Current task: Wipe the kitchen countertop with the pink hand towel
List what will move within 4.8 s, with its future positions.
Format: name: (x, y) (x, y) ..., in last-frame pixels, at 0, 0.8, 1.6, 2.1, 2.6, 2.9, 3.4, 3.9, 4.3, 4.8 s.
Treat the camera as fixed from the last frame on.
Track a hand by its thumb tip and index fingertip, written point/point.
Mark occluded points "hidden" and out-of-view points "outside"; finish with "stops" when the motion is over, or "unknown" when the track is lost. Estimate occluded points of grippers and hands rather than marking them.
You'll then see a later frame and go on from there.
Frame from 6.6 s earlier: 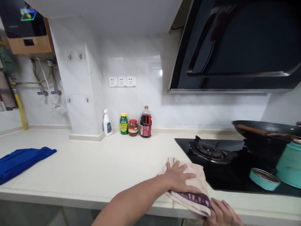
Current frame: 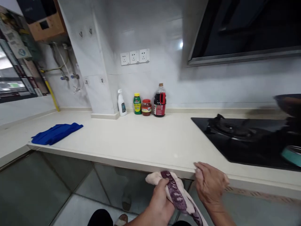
pink hand towel with purple stripe: (175, 191) (212, 218) (241, 192) (227, 192) (214, 193) (207, 193) (273, 173) (180, 168) (185, 169) (184, 177)
left hand: (168, 179)/(168, 177) (189, 190)/(192, 182) (178, 165)/(178, 152) (176, 164)/(176, 151) (178, 164)/(177, 151) (179, 165)/(178, 151) (180, 164)/(177, 152) (166, 147)/(169, 143) (175, 165)/(175, 153) (176, 166)/(178, 158)
right hand: (196, 170)/(196, 164) (199, 220)/(210, 211) (252, 199)/(250, 183) unknown

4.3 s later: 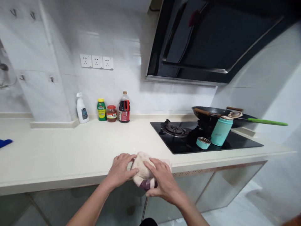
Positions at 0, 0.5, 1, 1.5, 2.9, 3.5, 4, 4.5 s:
pink hand towel with purple stripe: (145, 171) (144, 179) (149, 162) (155, 167) (41, 182) (148, 168) (165, 162) (118, 149)
left hand: (136, 170)/(137, 157) (137, 171)/(139, 162) (138, 151)/(143, 144) (175, 177)/(168, 152) (37, 196)/(48, 173) (148, 183)/(152, 161) (175, 162)/(170, 151) (125, 145)/(123, 138)
right hand: (148, 191)/(145, 163) (152, 166)/(147, 164) (160, 146)/(157, 145) (178, 146)/(172, 143) (173, 150)/(174, 153) (175, 149)/(173, 150) (180, 146)/(174, 148) (172, 151)/(174, 150)

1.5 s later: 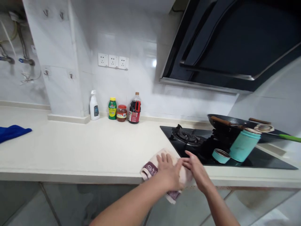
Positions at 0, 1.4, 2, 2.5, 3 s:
pink hand towel with purple stripe: (165, 173) (54, 170) (157, 173) (176, 170) (127, 149)
left hand: (188, 189)/(180, 160) (49, 183)/(61, 162) (156, 190)/(163, 167) (188, 172)/(183, 159) (135, 146)/(133, 138)
right hand: (193, 155)/(186, 151) (186, 158)/(185, 161) (188, 157)/(186, 158) (194, 155)/(186, 156) (184, 159)/(185, 158)

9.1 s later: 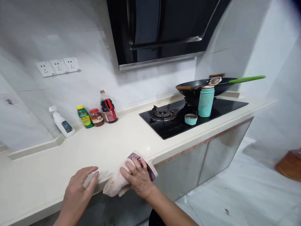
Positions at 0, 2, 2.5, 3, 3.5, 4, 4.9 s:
pink hand towel with purple stripe: (128, 175) (211, 145) (187, 136) (141, 161) (181, 134) (182, 134) (119, 151)
right hand: (127, 174)/(122, 170) (218, 148)/(217, 138) (189, 135)/(188, 137) (145, 148)/(142, 149) (177, 122)/(176, 121) (176, 132)/(175, 129) (124, 157)/(119, 151)

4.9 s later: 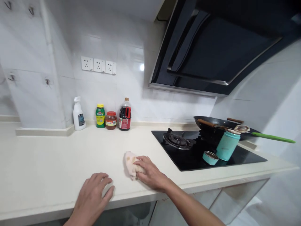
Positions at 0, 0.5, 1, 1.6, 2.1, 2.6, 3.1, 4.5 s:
pink hand towel with purple stripe: (133, 166) (161, 158) (142, 158) (115, 159) (146, 140) (111, 166) (147, 135) (77, 204)
left hand: (110, 186)/(112, 184) (110, 180)/(114, 170) (114, 179)/(117, 171) (106, 157)/(108, 162) (105, 156)/(105, 161) (102, 154)/(99, 162) (102, 155)/(101, 161) (71, 182)/(74, 176)
right hand: (137, 174)/(133, 165) (159, 166)/(159, 157) unknown

